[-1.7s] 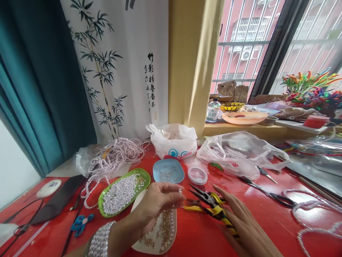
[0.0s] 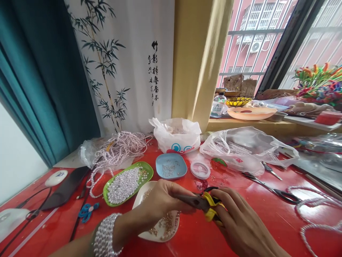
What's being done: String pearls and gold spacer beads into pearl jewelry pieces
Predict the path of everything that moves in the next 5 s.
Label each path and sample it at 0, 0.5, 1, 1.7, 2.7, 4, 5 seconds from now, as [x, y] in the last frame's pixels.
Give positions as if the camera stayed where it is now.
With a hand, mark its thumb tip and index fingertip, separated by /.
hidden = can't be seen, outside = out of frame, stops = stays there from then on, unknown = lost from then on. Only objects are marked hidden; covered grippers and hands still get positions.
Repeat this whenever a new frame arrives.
yellow and black long-nose pliers: [209, 206] [203, 206] [240, 190] [243, 191] stops
short pearl and gold bead strand: [174, 221] [173, 211] [178, 216] [174, 213] [174, 213] [188, 190] [178, 168]
left hand: [195, 212]/[199, 200] [189, 189]/[187, 184] [189, 186]/[191, 185] [190, 192]/[194, 190] [190, 198]/[188, 196] [188, 190]/[190, 191] [172, 168]/[174, 168]
right hand: [216, 210]/[209, 209] [204, 212]/[200, 214] [240, 196]/[242, 191] [189, 188]/[184, 191] [192, 194]/[193, 199] [194, 192]/[189, 190] [183, 187]/[183, 196]

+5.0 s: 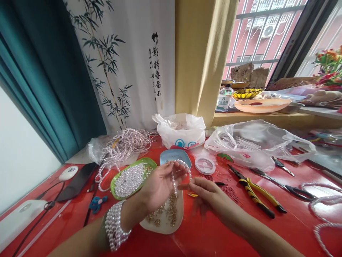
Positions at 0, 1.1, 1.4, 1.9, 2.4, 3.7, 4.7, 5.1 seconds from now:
short pearl and gold bead strand: [182, 163] [177, 169] [177, 170] [200, 196] [186, 193] [152, 164] [157, 174] [163, 166]
left hand: [175, 163]/[177, 164] [167, 161]/[167, 163] [167, 163]/[165, 163] [177, 171]/[181, 165] [179, 179]/[180, 181] [161, 148]/[161, 148] [166, 157]/[166, 160] [167, 156]/[168, 158]
right hand: [187, 183]/[187, 191] [197, 174]/[201, 184] [198, 172]/[201, 182] [192, 170]/[182, 183] [174, 166]/[173, 165] [197, 191]/[196, 188] [200, 176]/[201, 180] [189, 159]/[188, 160]

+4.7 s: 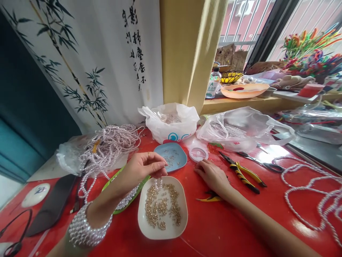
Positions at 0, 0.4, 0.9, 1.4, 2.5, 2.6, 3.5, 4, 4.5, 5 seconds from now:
short pearl and gold bead strand: [159, 185] [164, 174] [162, 172] [165, 173] [165, 174] [165, 174] [164, 174] [170, 167] [181, 177] [185, 154]
left hand: [166, 163]/[166, 165] [167, 162]/[167, 162] [163, 156]/[165, 156] [164, 156]/[166, 156] [166, 157]/[167, 158] [165, 158]/[167, 157] [165, 157]/[168, 153] [161, 163]/[167, 159] [183, 191]/[185, 186] [167, 173]/[165, 171]
right hand: [197, 168]/[197, 171] [190, 159]/[187, 159] [165, 163]/[165, 161] [170, 164]/[172, 173] [171, 164]/[173, 172] [170, 165]/[173, 172] [168, 157]/[168, 167] [182, 148]/[178, 155] [189, 146]/[187, 155] [224, 119]/[224, 120]

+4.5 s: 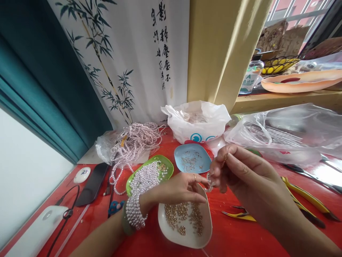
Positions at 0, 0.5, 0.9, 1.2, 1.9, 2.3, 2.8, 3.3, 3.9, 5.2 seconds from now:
short pearl and gold bead strand: [209, 187] [214, 161] [207, 149] [206, 145] [196, 178] [187, 181] [186, 182] [186, 183] [186, 182] [196, 192]
left hand: [209, 203]/[211, 197] [191, 178]/[188, 175] [179, 160]/[179, 162] [172, 153]/[172, 153] [177, 149]/[177, 154] [181, 158]/[182, 154] [183, 161]/[184, 156] [184, 161]/[184, 157] [186, 165]/[186, 160] [203, 176]/[202, 174]
right hand: [225, 154]/[222, 165] [273, 122]/[275, 124] [274, 121]/[274, 122] [270, 122]/[272, 123] [214, 151]/[213, 158] [196, 167]/[199, 175] [191, 170]/[193, 182] [189, 170]/[191, 181] [189, 169]/[189, 179] [199, 161]/[200, 169]

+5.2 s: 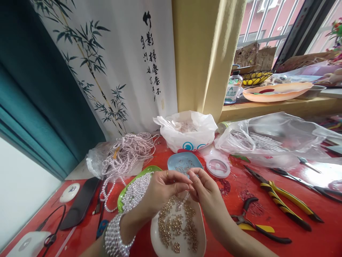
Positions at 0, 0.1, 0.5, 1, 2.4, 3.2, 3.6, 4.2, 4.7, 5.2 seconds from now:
short pearl and gold bead strand: [185, 203] [186, 204] [177, 192] [184, 192] [208, 214] [204, 217] [204, 214] [205, 199] stops
left hand: [191, 185]/[190, 183] [191, 184]/[189, 184] [180, 174]/[179, 175] [179, 180]/[180, 176] [182, 198]/[186, 201] [183, 198]/[183, 201] [193, 204]/[193, 202] [194, 204]/[194, 203] [193, 205]/[197, 204] [195, 206]/[194, 206]
right hand: [187, 170]/[189, 178] [188, 171]/[190, 179] [186, 174]/[185, 182] [183, 180]/[181, 189] [201, 196]/[197, 201] [199, 203]/[197, 207] [200, 204]/[198, 207] [201, 207]/[198, 212] [203, 207]/[200, 214] [203, 209]/[199, 216]

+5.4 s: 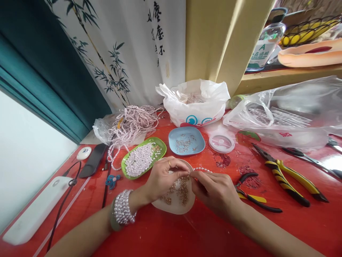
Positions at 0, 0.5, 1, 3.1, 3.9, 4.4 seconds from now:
short pearl and gold bead strand: [201, 169] [202, 168] [204, 168] hidden [182, 182] [186, 181]
left hand: [189, 172]/[189, 172] [188, 171]/[192, 171] [188, 171]/[190, 172] [189, 168]/[192, 168] [189, 168]/[189, 173] [189, 168]/[191, 161]
right hand: [196, 177]/[191, 182] [198, 175]/[195, 182] [198, 175]/[197, 184] [184, 171]/[190, 180] [196, 184]/[187, 185] [192, 176]/[188, 186]

